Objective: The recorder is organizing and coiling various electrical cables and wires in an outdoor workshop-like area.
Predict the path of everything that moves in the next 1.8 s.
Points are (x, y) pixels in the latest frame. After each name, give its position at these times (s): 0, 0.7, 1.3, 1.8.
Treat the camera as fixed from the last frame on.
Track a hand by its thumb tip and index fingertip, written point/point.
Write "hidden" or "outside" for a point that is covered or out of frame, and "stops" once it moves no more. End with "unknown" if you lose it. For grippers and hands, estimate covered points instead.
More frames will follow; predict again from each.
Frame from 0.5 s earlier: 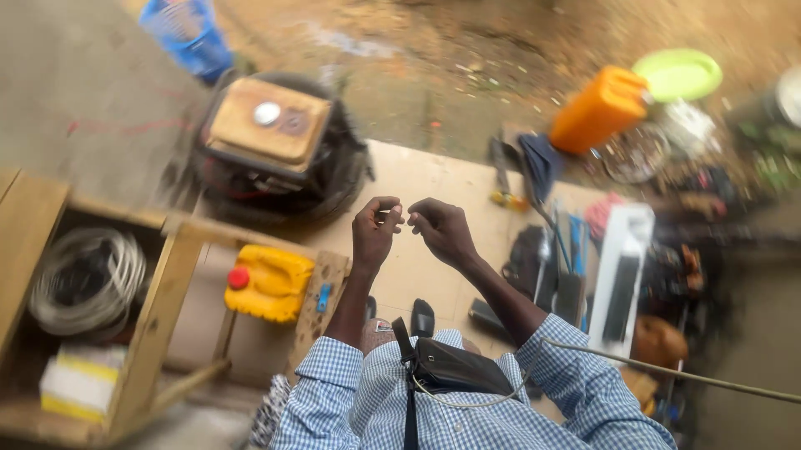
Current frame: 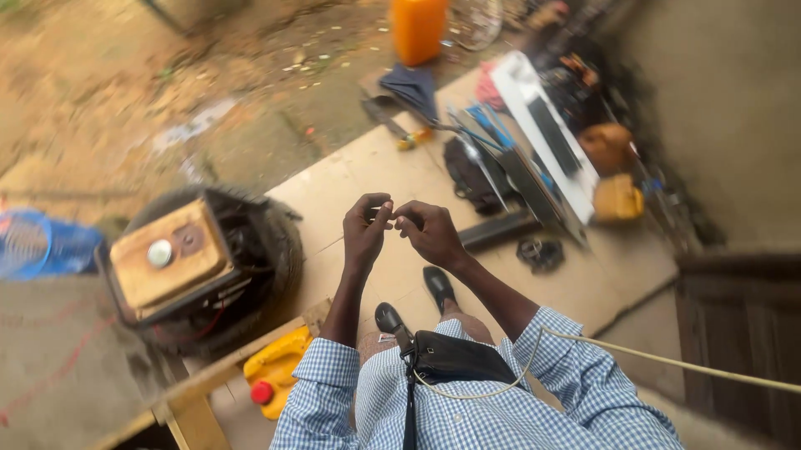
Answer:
left hand: (389, 203)/(390, 198) (559, 208)/(555, 204) (628, 201)/(621, 198) (615, 178)/(608, 177)
right hand: (399, 218)/(396, 215) (557, 232)/(552, 231) (623, 232)/(620, 228) (619, 225)/(614, 224)

